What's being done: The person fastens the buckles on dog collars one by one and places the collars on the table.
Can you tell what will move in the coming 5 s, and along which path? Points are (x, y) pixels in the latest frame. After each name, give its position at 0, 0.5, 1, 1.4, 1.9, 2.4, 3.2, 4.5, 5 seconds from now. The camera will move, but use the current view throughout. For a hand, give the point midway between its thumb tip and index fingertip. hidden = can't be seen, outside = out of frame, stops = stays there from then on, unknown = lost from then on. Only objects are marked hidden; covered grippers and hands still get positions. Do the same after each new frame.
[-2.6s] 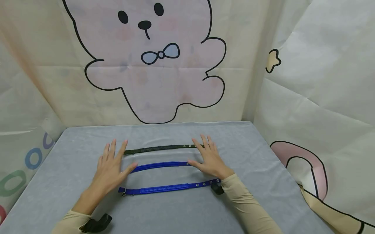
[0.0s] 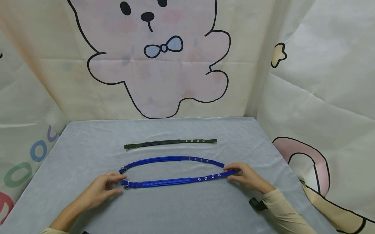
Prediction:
left hand: (128, 185) (131, 185) (131, 183) (132, 176) (132, 169) (132, 163) (136, 156) (150, 145) (155, 147)
right hand: (228, 175) (228, 175) (229, 173) (228, 166) (221, 160) (214, 153) (206, 149) (193, 144) (189, 149)

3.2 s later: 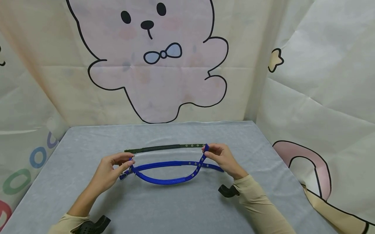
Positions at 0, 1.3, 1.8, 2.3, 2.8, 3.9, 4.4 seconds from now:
left hand: (136, 160) (149, 149) (155, 151) (155, 152) (156, 153) (164, 157) (168, 160)
right hand: (206, 153) (193, 148) (189, 153) (186, 159) (183, 161) (176, 166) (175, 168)

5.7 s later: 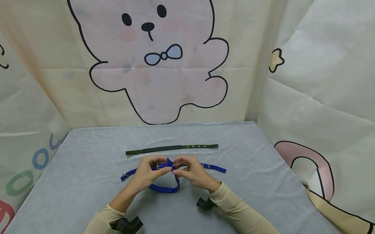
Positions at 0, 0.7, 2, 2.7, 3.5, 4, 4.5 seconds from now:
right hand: (173, 169) (174, 164) (178, 159) (182, 152) (181, 156) (179, 160) (178, 163)

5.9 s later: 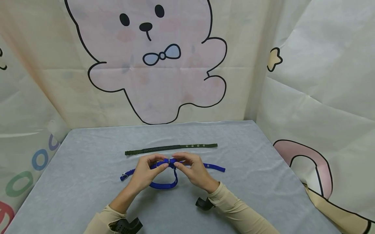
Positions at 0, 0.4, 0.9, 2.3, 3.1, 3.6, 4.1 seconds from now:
left hand: (171, 162) (172, 164) (173, 166) (175, 167) (175, 169) (175, 170) (174, 167)

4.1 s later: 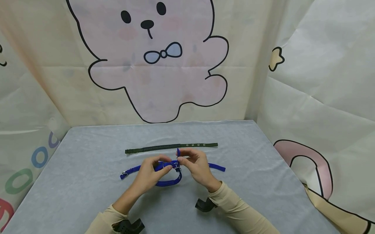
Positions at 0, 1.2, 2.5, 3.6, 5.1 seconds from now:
right hand: (179, 156) (184, 150) (178, 156) (176, 160) (172, 164)

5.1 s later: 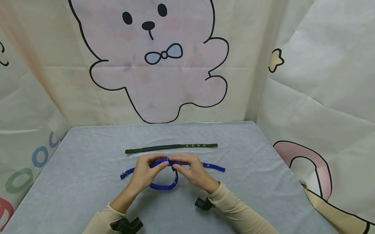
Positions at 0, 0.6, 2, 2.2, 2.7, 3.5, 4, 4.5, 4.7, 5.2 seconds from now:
blue dog collar: (161, 187) (160, 184) (162, 185) (162, 185) (165, 185) (168, 184) (165, 184) (160, 186) (158, 187) (152, 191)
left hand: (171, 160) (167, 155) (164, 153) (164, 153) (163, 151) (161, 155) (160, 155) (154, 156) (152, 157) (147, 161)
right hand: (172, 164) (173, 161) (175, 157) (176, 157) (178, 154) (180, 154) (178, 155) (173, 157) (171, 158) (166, 163)

